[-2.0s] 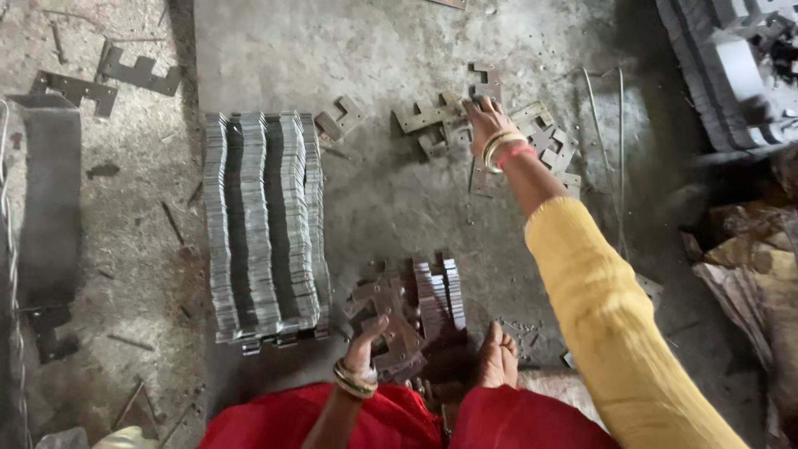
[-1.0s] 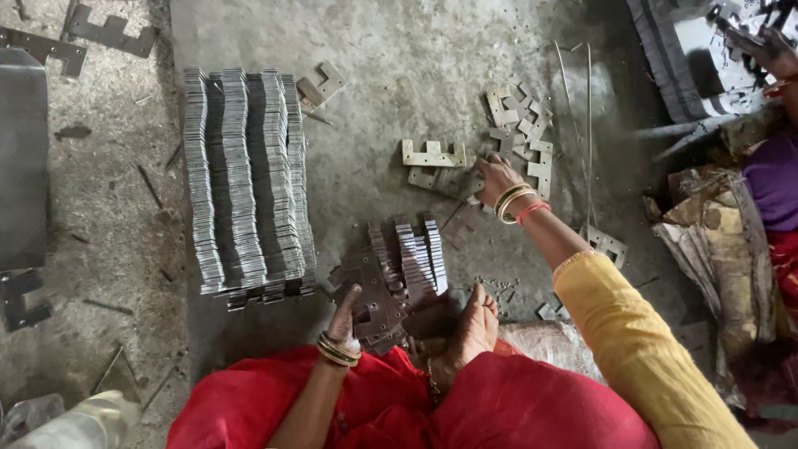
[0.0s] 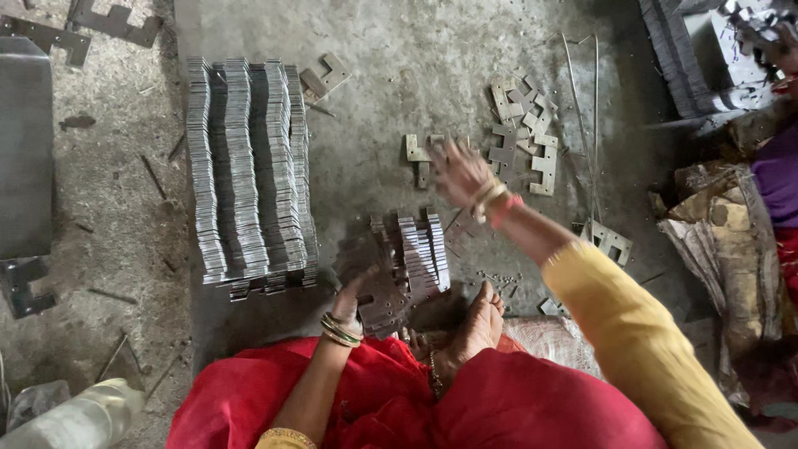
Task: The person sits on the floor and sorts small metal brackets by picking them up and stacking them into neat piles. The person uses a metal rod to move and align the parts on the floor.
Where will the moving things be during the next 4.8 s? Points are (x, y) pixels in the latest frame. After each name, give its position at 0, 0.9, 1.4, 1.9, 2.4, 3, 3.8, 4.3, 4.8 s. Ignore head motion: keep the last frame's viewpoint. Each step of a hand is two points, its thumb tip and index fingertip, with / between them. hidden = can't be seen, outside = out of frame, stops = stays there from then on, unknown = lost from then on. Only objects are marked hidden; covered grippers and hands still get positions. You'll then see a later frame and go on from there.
hooked metal rods: (589, 125) (589, 125) (589, 125) (589, 125) (589, 125) (589, 125) (589, 125) (601, 111) (611, 169)
bunch of brown E-shaped brackets: (377, 284) (377, 278) (378, 269) (394, 260) (402, 263) (408, 264) (397, 276) (399, 282) (386, 252)
pale E-shaped bracket: (421, 150) (452, 156) (467, 162) (467, 162) (460, 135) hidden hidden hidden hidden
gray E-shaped bracket: (504, 146) (504, 146) (499, 133) (476, 206) hidden hidden hidden hidden hidden
brown E-shaped bracket: (461, 228) (461, 228) (461, 228) (461, 228) (461, 228) (478, 224) hidden hidden hidden
left hand: (372, 271)/(377, 270) (382, 274)/(379, 266) (383, 267)/(388, 255) (390, 255)/(404, 254) (389, 256)/(405, 256) (403, 261)/(418, 264) (399, 280)/(412, 270) (400, 281)/(413, 270) (387, 279)/(402, 266)
right hand: (438, 186)/(427, 154) (461, 177)/(456, 153) (486, 155)/(511, 147) (474, 195)/(473, 178) (479, 169)/(475, 156) (497, 222)/(486, 196) (585, 209)/(613, 199) (561, 201)/(585, 189) (360, 332)/(329, 264)

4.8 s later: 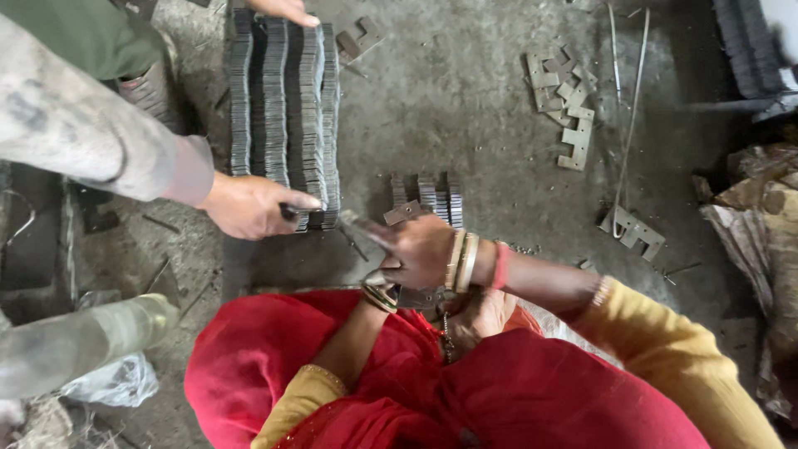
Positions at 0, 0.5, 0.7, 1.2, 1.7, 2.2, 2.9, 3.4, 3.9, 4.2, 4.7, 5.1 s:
hooked metal rods: (628, 100) (628, 100) (628, 100) (628, 100) (653, 87) (669, 95) (675, 132) (642, 157) stops
bunch of brown E-shaped brackets: (409, 224) (415, 237) (428, 253) (431, 253) (428, 249) (438, 250) (445, 253) (455, 257) (447, 259) (445, 257) stops
pale E-shaped bracket: (632, 232) (632, 232) (632, 232) (632, 232) (647, 211) (660, 205) (654, 225) (623, 250) (618, 255) (613, 271) (610, 260) (604, 257)
left hand: (409, 249)/(423, 240) (417, 256)/(433, 247) (426, 259)/(443, 252) (425, 251)/(442, 249) (429, 249)/(448, 243) (435, 250)/(453, 249) (445, 252)/(462, 247) (455, 250)/(474, 245) (444, 258)/(458, 252) (442, 254)/(457, 249) (440, 251)/(455, 244) (436, 248)/(450, 242)
right hand: (379, 280)/(357, 213) (425, 303)/(403, 281) (523, 248)/(518, 226) (642, 203)/(662, 192) (636, 202)/(644, 207) (646, 203)/(660, 205) (624, 219)/(649, 215) (624, 267)/(643, 246) (612, 259)/(625, 252) (629, 271)/(627, 255) (632, 260)/(637, 255) (607, 278)/(621, 271)

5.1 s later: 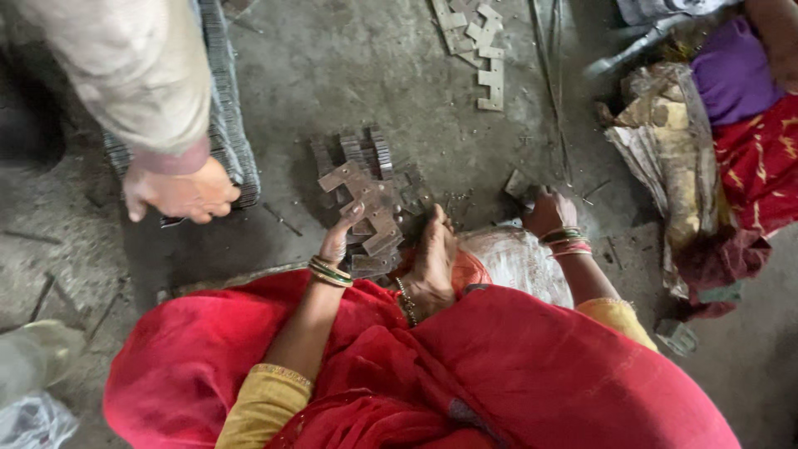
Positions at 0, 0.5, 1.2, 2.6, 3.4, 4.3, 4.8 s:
bunch of brown E-shaped brackets: (365, 212) (378, 220) (349, 215) (262, 246) (334, 132) (319, 151) hidden
short stack of E-shaped brackets: (355, 152) (355, 152) (355, 152) (351, 195) hidden (340, 184) (326, 162)
pale E-shaped bracket: (521, 187) (431, 191) hidden hidden hidden hidden hidden
left hand: (359, 208)/(373, 199) (353, 207)/(375, 203) (345, 217)/(359, 209) (255, 250)/(274, 236) (330, 165)/(329, 130) (271, 114)/(288, 124) (283, 140)/(274, 126)
right hand: (525, 208)/(536, 198) (439, 210)/(417, 190) (417, 187)/(425, 168) (328, 163)/(326, 120) (360, 227)/(343, 196) (352, 194)/(339, 114) (351, 200)/(341, 114)

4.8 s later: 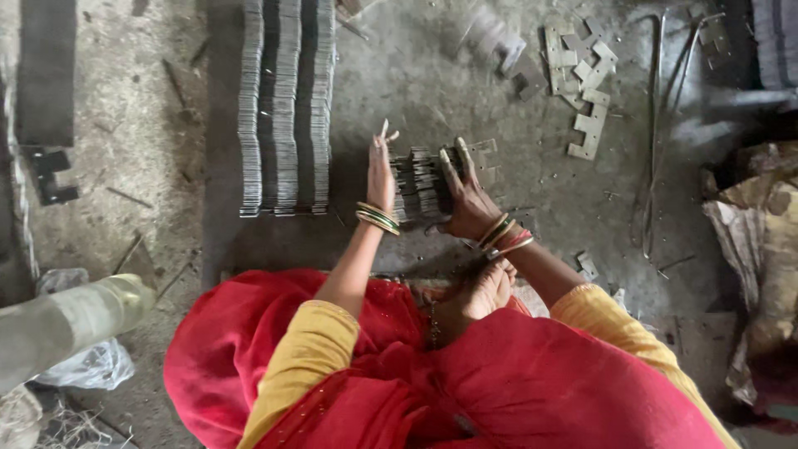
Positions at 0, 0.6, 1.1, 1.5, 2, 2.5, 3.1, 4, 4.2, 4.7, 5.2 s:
short stack of E-shaped brackets: (419, 187) (421, 186) (425, 199) (419, 204) (423, 200) (432, 198) (452, 205) stops
olive E-shaped bracket: (484, 162) (484, 162) (484, 162) (484, 162) (484, 162) (488, 154) (400, 160) (419, 163) (441, 132) (499, 206) (494, 195)
brown E-shaped bracket: hidden (422, 135) (422, 135) (422, 135) (422, 135) (422, 135) (464, 125) (481, 115) (491, 125) hidden hidden
dark E-shaped bracket: (527, 235) (527, 235) (527, 235) (527, 235) (527, 235) (527, 235) (527, 235) (527, 235) (527, 235) (527, 235) (543, 247)
left hand: (383, 154)/(377, 137) (382, 157)/(389, 142) (394, 171)/(399, 161) (384, 190)/(387, 174) (389, 179)/(388, 166) (412, 178)/(400, 158) (401, 155)/(407, 153) (437, 173)/(436, 155) (452, 180)/(450, 161) (477, 254)/(470, 236) (466, 253)/(452, 228)
right hand: (433, 230)/(449, 150) (439, 214)/(461, 139) (424, 233)/(457, 158) (430, 236)/(465, 162) (447, 209)/(493, 151) (491, 181)/(504, 160) (466, 144)/(459, 116) (495, 144)/(492, 126) (524, 153)/(538, 117) (494, 240)/(506, 217) (570, 202)/(563, 193)

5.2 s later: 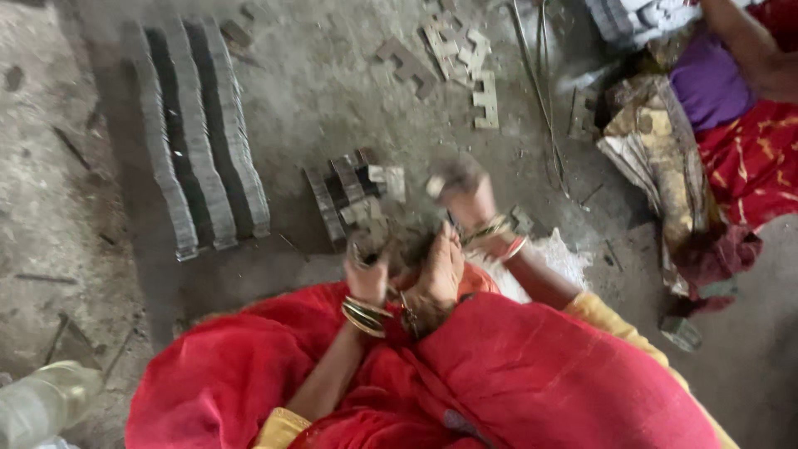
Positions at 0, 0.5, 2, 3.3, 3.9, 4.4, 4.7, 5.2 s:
hooked metal rods: (541, 85) (541, 85) (541, 85) (541, 85) (541, 85) (541, 85) (541, 85) (571, 40)
olive E-shaped bracket: (384, 185) (358, 207) (347, 203) (425, 156) (442, 149) (430, 163) (413, 169) (413, 169)
dark E-shaped bracket: (452, 216) (464, 219) (397, 223) hidden hidden hidden hidden hidden
left hand: (387, 247)/(366, 229) (376, 245)/(360, 217) (354, 233)/(347, 213) (339, 219)/(327, 195) (307, 232)/(306, 218) (304, 228)/(305, 220) (298, 228)/(299, 220) (297, 227)/(298, 219)
right hand: (455, 168)/(447, 163) (464, 219)/(476, 200) (396, 236)/(400, 214) (450, 187)/(448, 167) (456, 174)/(454, 156) (434, 170)/(446, 135) (532, 150)/(548, 139) (548, 134)/(560, 127)

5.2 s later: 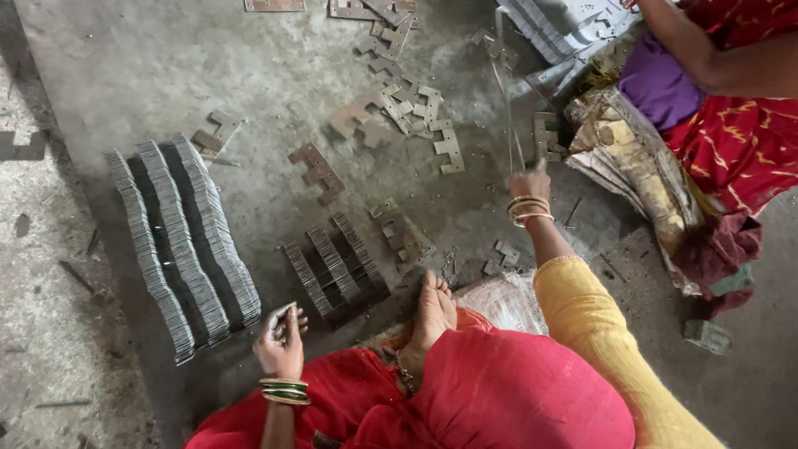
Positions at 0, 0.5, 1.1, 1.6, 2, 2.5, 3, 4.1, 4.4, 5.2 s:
hooked metal rods: (509, 100) (510, 100) (503, 132) (498, 131) (490, 125) (457, 128) (423, 26) (576, 254) (470, 224) (515, 209)
left hand: (293, 311)/(294, 303) (293, 308)/(294, 300) (292, 307)/(292, 299) (293, 308)/(293, 300) (289, 309)/(289, 301) (289, 311)/(287, 301) (288, 312)/(288, 304) (339, 326)/(334, 319) (344, 339)/(339, 329) (340, 344)/(334, 333)
right hand: (523, 175)/(534, 165) (506, 170)/(521, 156) (488, 192)/(503, 176) (492, 194)/(512, 173) (499, 192)/(519, 168) (491, 185)/(496, 159) (421, 71)/(441, 66) (534, 265)/(551, 249) (469, 265)/(476, 242) (497, 252)/(518, 229)

